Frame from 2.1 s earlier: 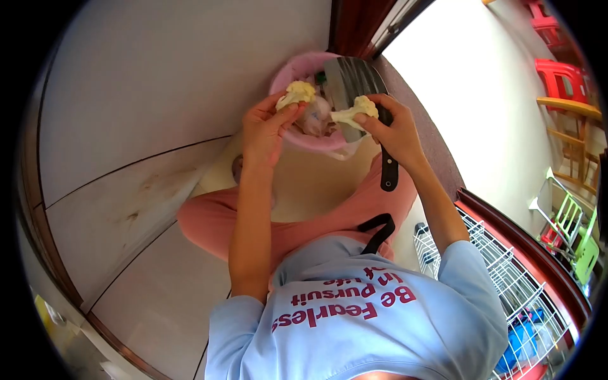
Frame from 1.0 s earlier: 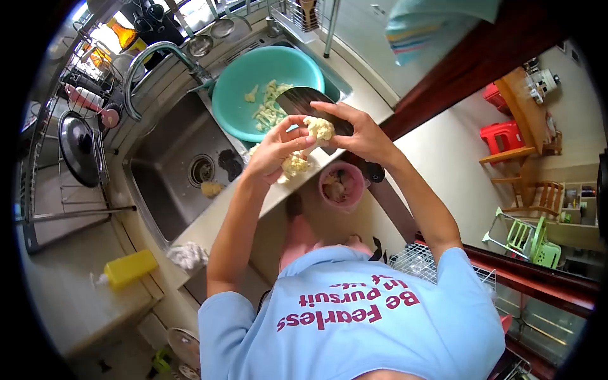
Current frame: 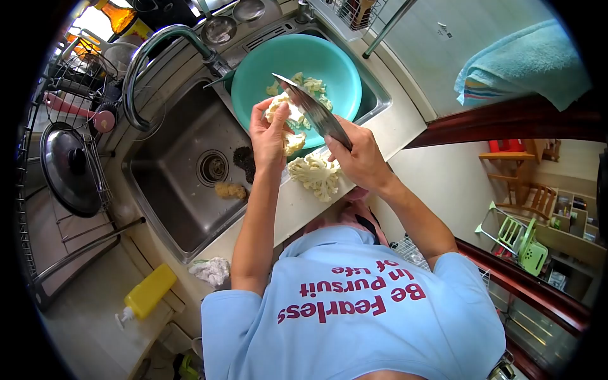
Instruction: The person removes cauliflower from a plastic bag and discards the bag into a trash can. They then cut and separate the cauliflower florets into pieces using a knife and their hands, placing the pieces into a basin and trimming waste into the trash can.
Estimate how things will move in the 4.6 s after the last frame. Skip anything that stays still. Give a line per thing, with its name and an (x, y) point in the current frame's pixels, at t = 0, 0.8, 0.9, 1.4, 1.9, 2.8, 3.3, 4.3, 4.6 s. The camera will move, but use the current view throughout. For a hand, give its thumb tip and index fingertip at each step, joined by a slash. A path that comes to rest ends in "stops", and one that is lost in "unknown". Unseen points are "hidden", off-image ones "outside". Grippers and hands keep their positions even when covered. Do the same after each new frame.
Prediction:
cleaver with black handle: (315, 112) (311, 104) (311, 103) (343, 86) (315, 93) (306, 92) (342, 87) (319, 98) (316, 94)
yellowish cauliflower floret: (294, 143) (299, 153) (298, 152) (275, 143) (294, 140) (310, 145) (293, 145) (287, 135) (297, 142)
long-stemmed cauliflower floret: (280, 107) (291, 110) (290, 109) (273, 105) (288, 102) (293, 103) (288, 106) (290, 92) (297, 97)
left hand: (283, 104)/(279, 100) (294, 112)/(289, 100) (292, 112)/(288, 100) (266, 109)/(270, 104) (284, 101)/(279, 93) (292, 100)/(297, 97) (287, 98)/(294, 94) (288, 93)/(289, 87) (296, 97)/(299, 91)
right hand: (328, 136)/(320, 112) (321, 127)/(314, 108) (319, 125)/(312, 111) (342, 99)/(339, 92) (319, 117)/(316, 112) (321, 117)/(311, 97) (344, 98)/(342, 87) (340, 121)/(324, 97) (333, 118)/(319, 93)

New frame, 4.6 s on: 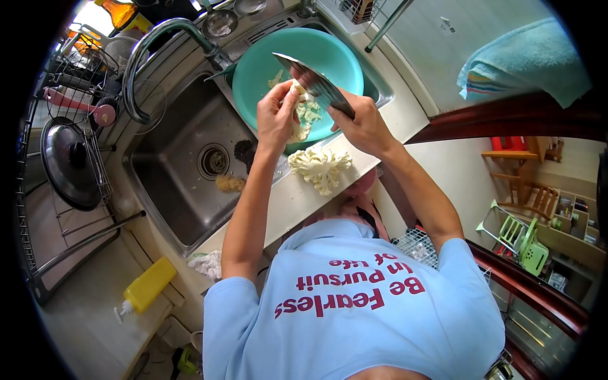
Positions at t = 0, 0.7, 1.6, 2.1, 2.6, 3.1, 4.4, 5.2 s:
cleaver with black handle: (316, 85) (369, 90) (398, 96) (329, 79) (327, 68) (325, 74) (213, 174) (198, 173)
yellowish cauliflower floret: (297, 134) (279, 132) (286, 95) (295, 112) (299, 114) (279, 93) (203, 154) (185, 201)
long-stemmed cauliflower floret: (297, 89) (277, 103) (304, 64) (299, 71) (306, 75) hidden hidden hidden
left hand: (296, 90)/(299, 83) (284, 100)/(281, 99) (298, 66)/(305, 61) (301, 72)/(303, 66) (303, 74)/(301, 65) (268, 78)/(283, 79) (204, 167)/(198, 160) (184, 209)/(180, 199)
right hand: (333, 110)/(320, 85) (367, 104)/(365, 102) (392, 113)/(391, 115) (341, 106)/(331, 83) (331, 88)/(323, 69) (326, 90)/(321, 83) (248, 168)/(214, 162) (218, 178)/(203, 176)

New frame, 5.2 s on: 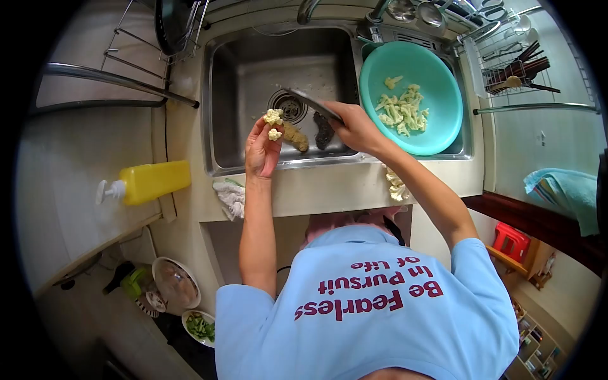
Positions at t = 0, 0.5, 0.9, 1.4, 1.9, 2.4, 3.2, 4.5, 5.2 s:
cleaver with black handle: (315, 104) (300, 114) (287, 100) (376, 91) (449, 122) (460, 128) (449, 176) (473, 167) (378, 138)
yellowish cauliflower floret: (274, 121) (292, 106) (288, 120) (330, 97) (439, 98) (414, 82) hidden hidden hidden
partly cut cauliflower head: (397, 183) (397, 183) (397, 183) (397, 183) (397, 183) (397, 183) (415, 182) (415, 187) (415, 187)
round cauliflower floret: hidden hidden hidden hidden hidden hidden (408, 171) (442, 163) (323, 108)
left hand: (267, 127)/(268, 115) (285, 113)/(286, 107) (282, 123)/(281, 114) (325, 103)/(336, 97) (436, 104)/(431, 97) (410, 78)/(403, 80) (408, 181)/(417, 168) (434, 169)/(448, 142) (335, 117)/(325, 96)
right hand: (332, 123)/(319, 112) (331, 133)/(310, 111) (300, 116)/(291, 105) (380, 101)/(385, 64) (446, 117)/(440, 118) (457, 126)/(460, 114) (453, 193)/(453, 179) (467, 184)/(470, 174) (412, 153)/(395, 133)

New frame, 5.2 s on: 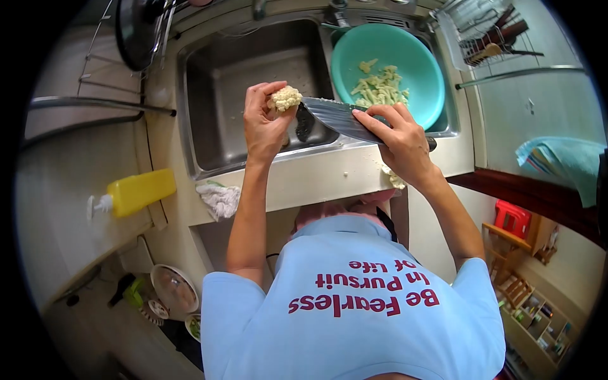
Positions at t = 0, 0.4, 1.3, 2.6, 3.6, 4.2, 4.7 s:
cleaver with black handle: (342, 121) (286, 126) (299, 88) (315, 107) (339, 80) (382, 90) (404, 84)
round cauliflower floret: (284, 99) (249, 111) (233, 117) (267, 96) (280, 95) (347, 77) (381, 87)
left hand: (297, 106)/(285, 87) (259, 116)/(243, 106) (219, 126)/(237, 97) (269, 104)/(259, 84) (274, 95)/(275, 86) (341, 71)/(342, 64) (381, 86)/(378, 74)
right hand: (382, 133)/(359, 113) (328, 131)/(300, 117) (317, 103)/(309, 96) (354, 114)/(333, 105) (346, 110)/(342, 102) (395, 118)/(387, 92) (407, 114)/(406, 94)

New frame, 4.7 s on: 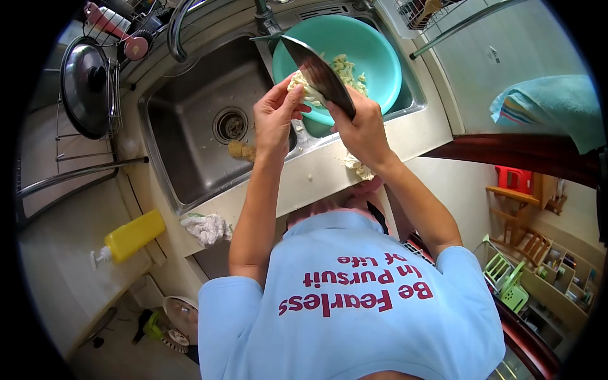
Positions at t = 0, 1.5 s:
cleaver with black handle: (320, 77) (382, 72)
round cauliflower floret: (305, 87) (345, 76)
left hand: (301, 87)/(300, 75) (346, 72)/(348, 60)
right hand: (333, 107)/(325, 87) (386, 103)/(386, 90)

